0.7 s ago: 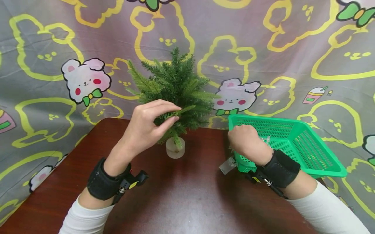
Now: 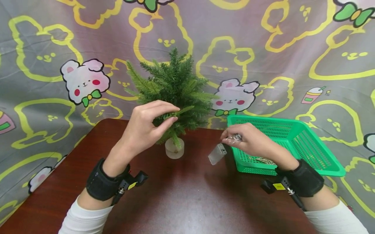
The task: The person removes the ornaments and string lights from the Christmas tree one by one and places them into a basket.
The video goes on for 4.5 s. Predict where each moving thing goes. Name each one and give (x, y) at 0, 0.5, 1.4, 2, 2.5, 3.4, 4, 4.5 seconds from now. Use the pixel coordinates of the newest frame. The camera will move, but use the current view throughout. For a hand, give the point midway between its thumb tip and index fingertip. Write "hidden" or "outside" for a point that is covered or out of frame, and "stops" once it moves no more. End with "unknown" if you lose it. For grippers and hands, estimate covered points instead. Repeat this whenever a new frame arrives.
string lights with clear battery box: (225, 146) (246, 138) (271, 133) (270, 134) (269, 139) (267, 148) (264, 155) (264, 156)
left hand: (178, 115) (178, 115) (177, 114) (167, 114) (157, 111) (156, 110) (156, 112) (154, 114)
right hand: (225, 144) (243, 129) (267, 124) (270, 127) (267, 131) (267, 143) (269, 154) (270, 155)

